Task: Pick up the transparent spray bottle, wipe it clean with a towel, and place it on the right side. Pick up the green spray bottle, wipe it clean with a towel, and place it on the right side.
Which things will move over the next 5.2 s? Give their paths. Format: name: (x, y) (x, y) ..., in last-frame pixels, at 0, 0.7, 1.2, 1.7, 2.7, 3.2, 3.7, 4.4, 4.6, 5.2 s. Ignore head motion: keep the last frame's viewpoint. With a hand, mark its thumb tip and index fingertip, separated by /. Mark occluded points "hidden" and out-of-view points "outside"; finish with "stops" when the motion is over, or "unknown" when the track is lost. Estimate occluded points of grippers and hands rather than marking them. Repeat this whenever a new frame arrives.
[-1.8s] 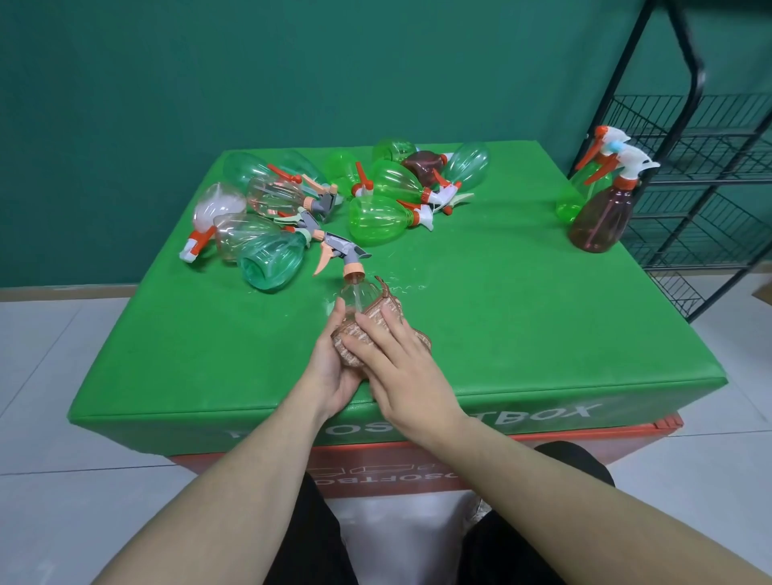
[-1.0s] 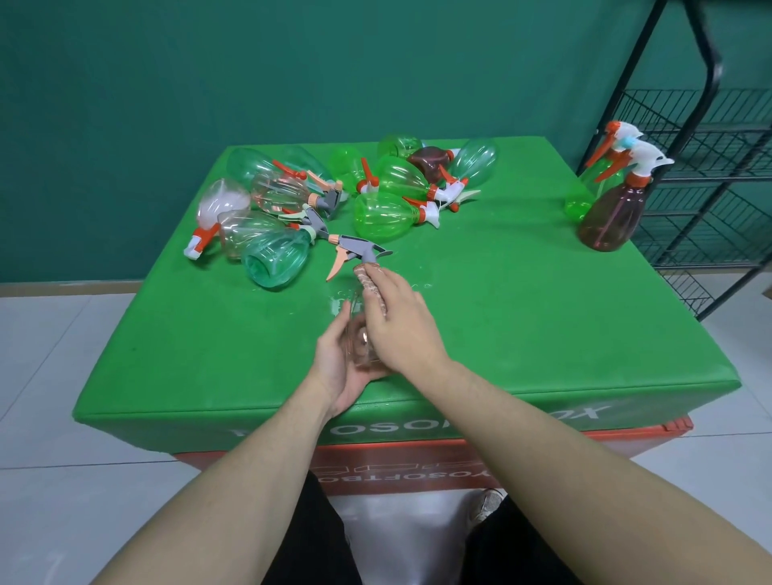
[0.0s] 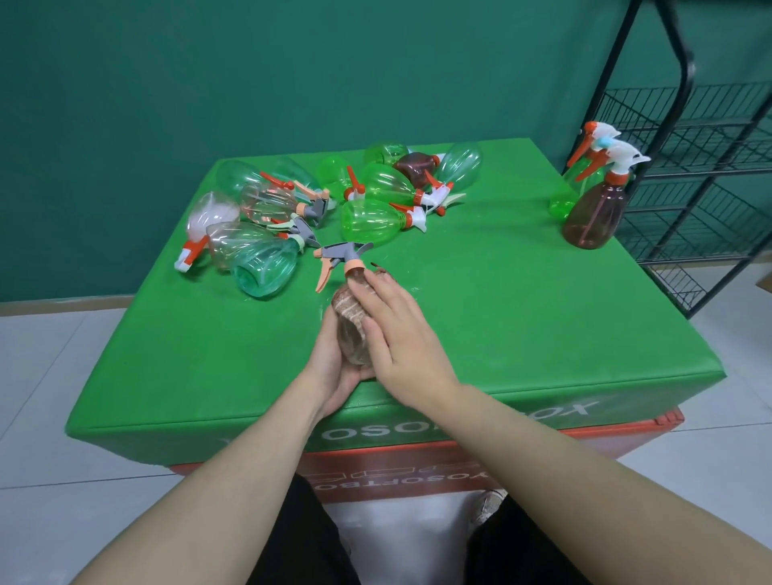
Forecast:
clear spray bottle with gray and peach trigger: (353, 308) (387, 304) (397, 288) (412, 273) (525, 250) (623, 239) stops
brown striped towel: (358, 304) (404, 292) (432, 290) (457, 309) (582, 309) (683, 310) (662, 314) (585, 313) (542, 312) (470, 278)
left hand: (342, 299)/(381, 300) (401, 292)/(418, 295) (393, 264)/(428, 275) (443, 260)/(429, 273) (559, 262)/(522, 237) (660, 249)/(618, 227) (665, 254)/(601, 223) (524, 285)/(519, 276) (470, 292)/(463, 280) (396, 260)/(392, 234)
right hand: (368, 316)/(354, 282) (403, 276)/(393, 252) (445, 275)/(422, 259) (483, 278)/(428, 279) (593, 278)/(583, 284) (712, 284)/(692, 283) (688, 289)/(667, 292) (599, 288)/(586, 291) (556, 288)/(545, 294) (480, 254)/(470, 259)

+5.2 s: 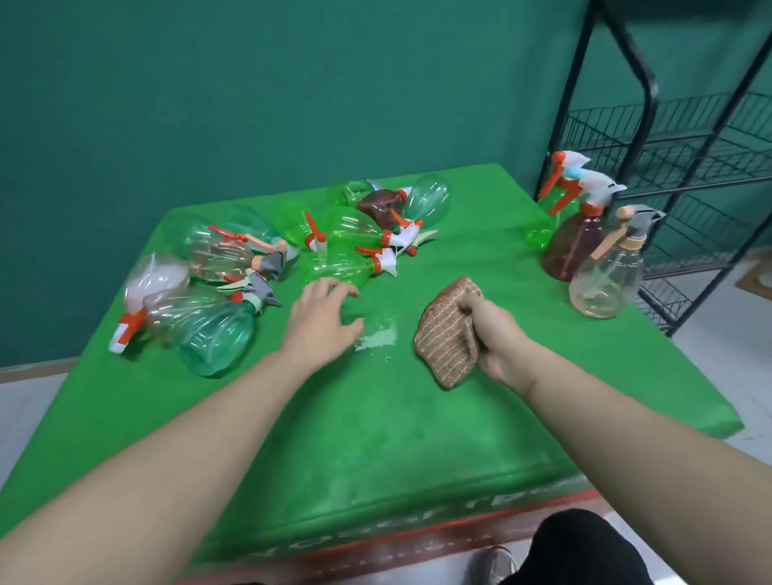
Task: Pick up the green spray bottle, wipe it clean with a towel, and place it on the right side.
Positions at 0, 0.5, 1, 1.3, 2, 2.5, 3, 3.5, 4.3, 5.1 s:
brown striped towel: (448, 334) (438, 318) (444, 358) (448, 410) (428, 435) (384, 412) (418, 418) (397, 399) (429, 398) (437, 378)
green spray bottle with white and orange trigger: (341, 268) (346, 273) (339, 328) (329, 385) (335, 446) (335, 450) (337, 435) (336, 426) (343, 426) (346, 428)
left hand: (364, 319)/(358, 288) (351, 294)/(354, 249) (351, 367)/(340, 305) (341, 424)/(323, 344) (350, 481)/(343, 398) (350, 488)/(345, 402) (350, 468)/(343, 385) (352, 460)/(344, 377) (364, 463)/(350, 379) (361, 459)/(350, 379)
right hand: (456, 306)/(446, 313) (447, 290)/(444, 293) (458, 327)/(445, 324) (451, 381)/(443, 386) (435, 410)/(413, 408) (415, 391)/(376, 398) (443, 387)/(404, 389) (426, 374)/(383, 372) (435, 376)/(412, 377) (438, 362)/(420, 372)

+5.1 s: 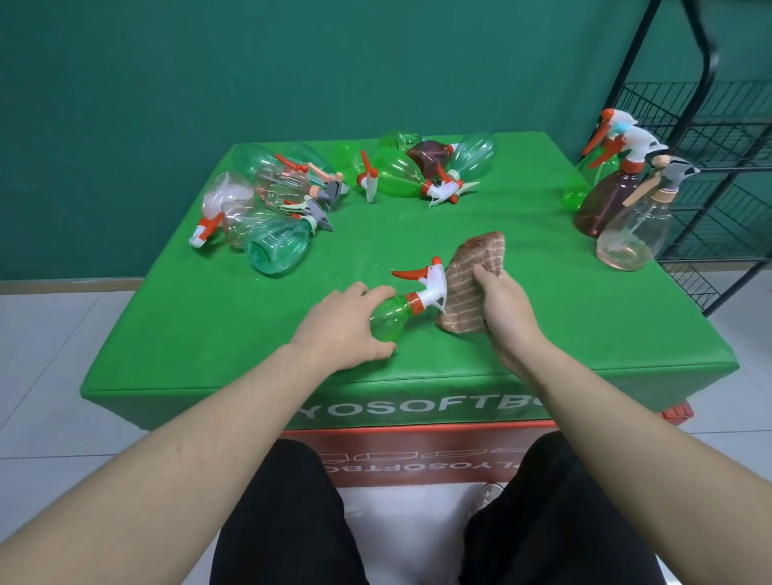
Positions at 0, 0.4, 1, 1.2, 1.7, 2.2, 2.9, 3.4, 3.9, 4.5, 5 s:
brown striped towel: (470, 282) (449, 296) (479, 274) (447, 268) (441, 320) (426, 286) (418, 283) (442, 251) (444, 275) (456, 298) (458, 309)
green spray bottle with white and orange trigger: (388, 317) (387, 311) (390, 320) (390, 323) (393, 324) (395, 325) (392, 322) (389, 321) (392, 322) (407, 333) (423, 332)
left hand: (398, 343)/(395, 281) (396, 336)/(387, 277) (398, 342)/(397, 281) (399, 344)/(398, 283) (405, 342)/(401, 283) (409, 342)/(402, 286) (408, 342)/(399, 286) (401, 361)/(391, 286) (409, 333)/(400, 285) (423, 336)/(415, 304) (442, 327)/(423, 294)
right hand: (474, 269)/(456, 276) (448, 291)/(436, 306) (488, 260)/(470, 266) (451, 281)/(427, 275) (456, 356)/(432, 324) (430, 299)/(414, 275) (422, 296)/(407, 276) (450, 252)/(434, 279) (461, 254)/(430, 258) (460, 259)/(435, 269) (464, 260)/(433, 288)

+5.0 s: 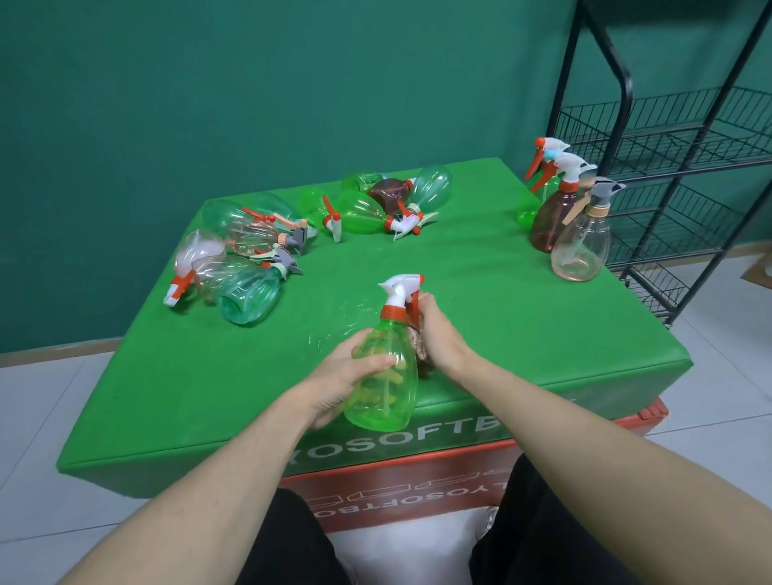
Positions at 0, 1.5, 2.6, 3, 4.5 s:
brown striped towel: (419, 340) (402, 283) (390, 287) (379, 286) (368, 351)
green spray bottle with white and orange trigger: (386, 367) (379, 342) (381, 342) (374, 341) (362, 345)
left hand: (399, 362)/(385, 329) (403, 353)/(374, 302) (377, 328)/(379, 322) (371, 332)/(366, 310) (347, 315)/(365, 325)
right hand: (417, 293)/(394, 323) (391, 282)/(374, 299) (388, 293)/(376, 272) (377, 299)/(371, 286) (367, 369)/(360, 357)

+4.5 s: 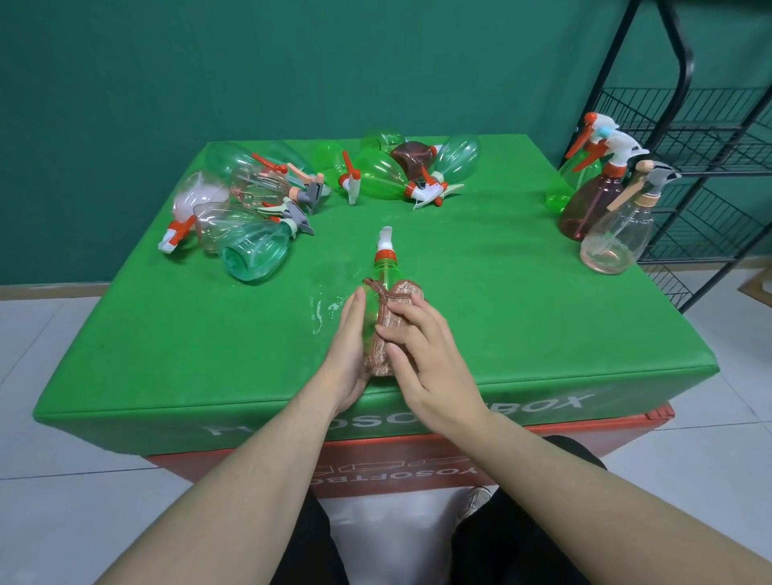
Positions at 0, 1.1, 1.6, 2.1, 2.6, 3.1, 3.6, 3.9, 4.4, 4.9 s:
brown striped towel: (392, 323) (391, 318) (385, 320) (376, 291) (384, 314) (379, 308) (370, 293) (380, 322) (388, 328) (367, 298)
left hand: (372, 282)/(383, 296) (369, 297)/(378, 290) (368, 285)/(380, 300) (366, 296)/(388, 293) (361, 300)/(399, 307) (357, 296)/(400, 302) (362, 295)/(386, 283) (362, 297)/(395, 301) (361, 290)/(393, 304) (359, 292)/(388, 283)
right hand: (391, 342)/(381, 329) (388, 317)/(384, 286) (376, 340)/(369, 305) (374, 278)/(368, 256) (373, 337)/(364, 305) (365, 337)/(353, 300) (365, 293)/(362, 266) (374, 338)/(368, 300) (379, 359)/(368, 316) (364, 284)/(361, 258)

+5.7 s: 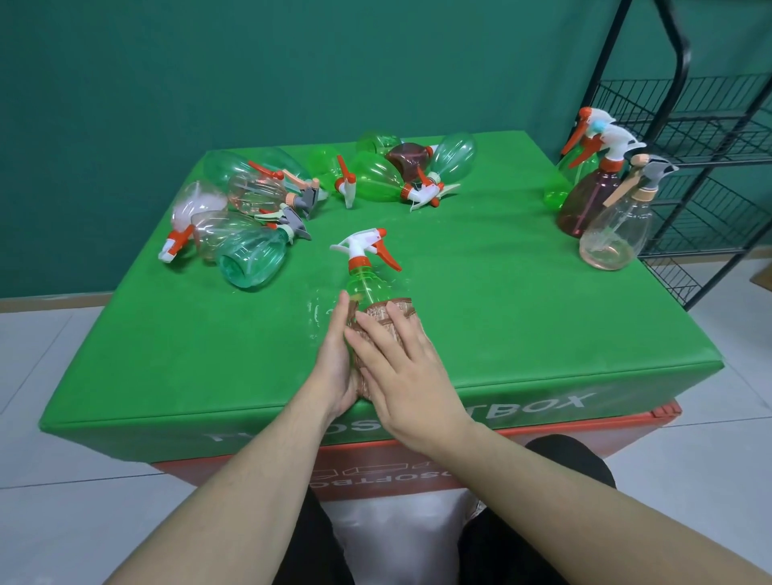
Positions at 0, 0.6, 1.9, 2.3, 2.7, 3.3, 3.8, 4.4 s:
brown striped towel: (381, 332) (367, 304) (369, 315) (363, 301) (370, 333) (369, 326) (361, 307) (379, 341)
left hand: (359, 290)/(398, 311) (358, 301)/(390, 294) (357, 299)/(387, 294) (349, 300)/(382, 295) (342, 294)/(387, 300) (360, 299)/(384, 297) (353, 304)/(387, 304) (359, 288)/(375, 306)
right hand: (369, 368)/(354, 327) (366, 299)/(357, 269) (369, 316)/(359, 289) (364, 291)/(354, 262) (371, 332)/(363, 297) (372, 318)/(361, 285) (364, 296)/(355, 267) (379, 351)/(368, 312)

